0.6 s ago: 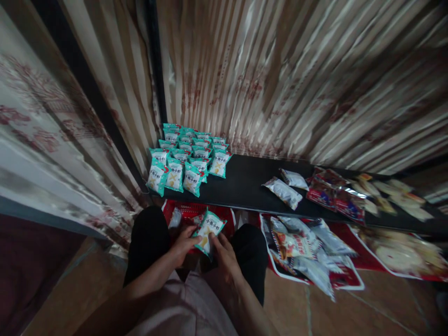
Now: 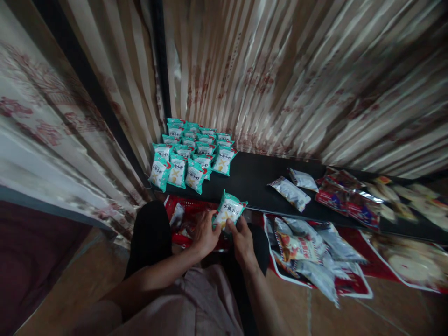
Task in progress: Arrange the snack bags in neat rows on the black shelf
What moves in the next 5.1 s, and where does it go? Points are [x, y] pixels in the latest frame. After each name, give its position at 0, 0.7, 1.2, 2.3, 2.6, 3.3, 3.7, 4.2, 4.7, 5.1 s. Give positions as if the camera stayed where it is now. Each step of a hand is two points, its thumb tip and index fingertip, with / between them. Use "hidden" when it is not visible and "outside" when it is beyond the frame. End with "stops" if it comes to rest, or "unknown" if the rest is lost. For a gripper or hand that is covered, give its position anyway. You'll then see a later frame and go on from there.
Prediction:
teal and white snack bag: [229, 212] [233, 176] [225, 169] stops
left hand: [216, 225]/[216, 212] [223, 205]/[226, 187] [219, 197]/[221, 180] [218, 199]/[220, 183] [211, 205]/[216, 192] [193, 203]/[193, 185] stops
right hand: [228, 219]/[231, 210] [232, 184]/[236, 175] [224, 177]/[229, 169] [224, 177]/[229, 170] [226, 182]/[233, 176] [198, 182]/[204, 177] [200, 182]/[205, 177] [200, 184]/[207, 176] stops

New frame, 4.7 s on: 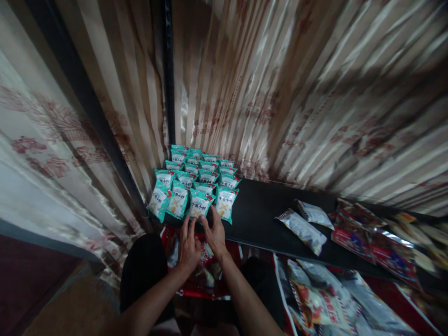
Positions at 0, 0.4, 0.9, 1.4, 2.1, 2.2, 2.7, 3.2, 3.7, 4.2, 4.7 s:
teal and white snack bag: [199, 205] [200, 206] [200, 206] [199, 208] [212, 206] [208, 207] [202, 208] [201, 209] [201, 209] [201, 209] [203, 205]
left hand: [194, 239]/[195, 219] [195, 237]/[195, 219] [194, 238]/[195, 219] [195, 239]/[196, 221] [194, 238]/[195, 219] [195, 236]/[195, 218] [193, 235]/[193, 217] [194, 237]/[195, 219] [195, 237]/[195, 218] [202, 227]/[206, 215] [204, 222]/[209, 210]
right hand: [203, 217]/[210, 206] [203, 216]/[209, 205] [202, 216]/[209, 206] [203, 218]/[209, 208] [214, 217]/[223, 207] [210, 217]/[219, 207] [203, 218]/[212, 207] [226, 215]/[238, 207] [224, 216]/[232, 206] [225, 213]/[235, 204] [224, 205]/[231, 197]

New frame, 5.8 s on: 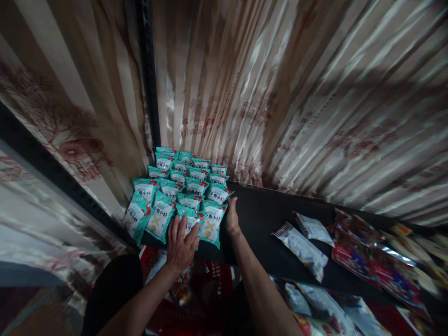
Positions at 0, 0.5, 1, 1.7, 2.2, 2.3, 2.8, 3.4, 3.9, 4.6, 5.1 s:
orange and white snack bag: hidden hidden hidden hidden [180, 295] [179, 291] [192, 304] [204, 285] [218, 279] [230, 254] [239, 264]
left hand: [196, 236]/[198, 225] [197, 236]/[198, 224] [197, 239]/[198, 226] [174, 320]/[181, 297] [173, 305]/[175, 284] [173, 301]/[174, 279] [188, 308]/[185, 280] [201, 286]/[191, 262] [209, 284]/[196, 265] [244, 262]/[237, 248] [272, 262]/[268, 251]
right hand: [235, 197]/[221, 192] [235, 186]/[221, 183] [247, 203]/[235, 197] [188, 308]/[188, 292] [185, 303]/[182, 292] [186, 302]/[183, 291] [198, 312]/[193, 298] outside/[211, 293] [223, 329]/[230, 294] [252, 295]/[255, 270] [263, 271]/[261, 246]

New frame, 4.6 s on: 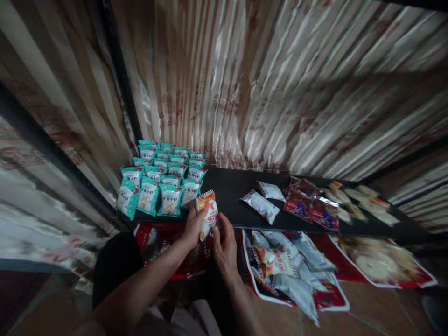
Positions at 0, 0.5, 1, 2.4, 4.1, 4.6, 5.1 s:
orange and white snack bag: [206, 213] [219, 214] [230, 188] [212, 162] stops
left hand: [208, 207]/[206, 203] [230, 208]/[229, 203] [228, 175]/[228, 182] unknown
right hand: [216, 228]/[219, 215] [226, 216]/[221, 197] [229, 196]/[232, 188] [215, 171]/[215, 165] unknown

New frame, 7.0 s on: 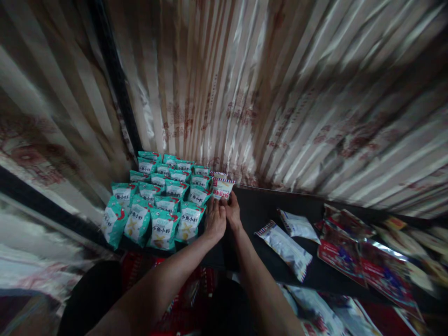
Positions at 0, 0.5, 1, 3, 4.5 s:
orange and white snack bag: hidden hidden hidden [164, 280] [225, 232]
left hand: [221, 208]/[217, 201] [222, 209]/[219, 201] [222, 219]/[219, 209] [162, 296]/[163, 272] [217, 254]/[210, 235]

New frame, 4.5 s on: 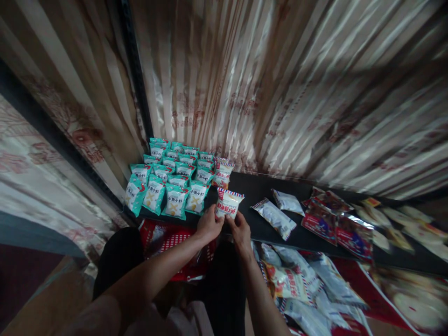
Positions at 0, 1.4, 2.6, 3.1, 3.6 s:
orange and white snack bag: [227, 204] [222, 184] stops
orange and white snack bag: [157, 236] [157, 236] [165, 238] [175, 239] [173, 250]
right hand: [228, 215]/[230, 208] [223, 196]/[232, 191] [167, 230]/[160, 238] unknown

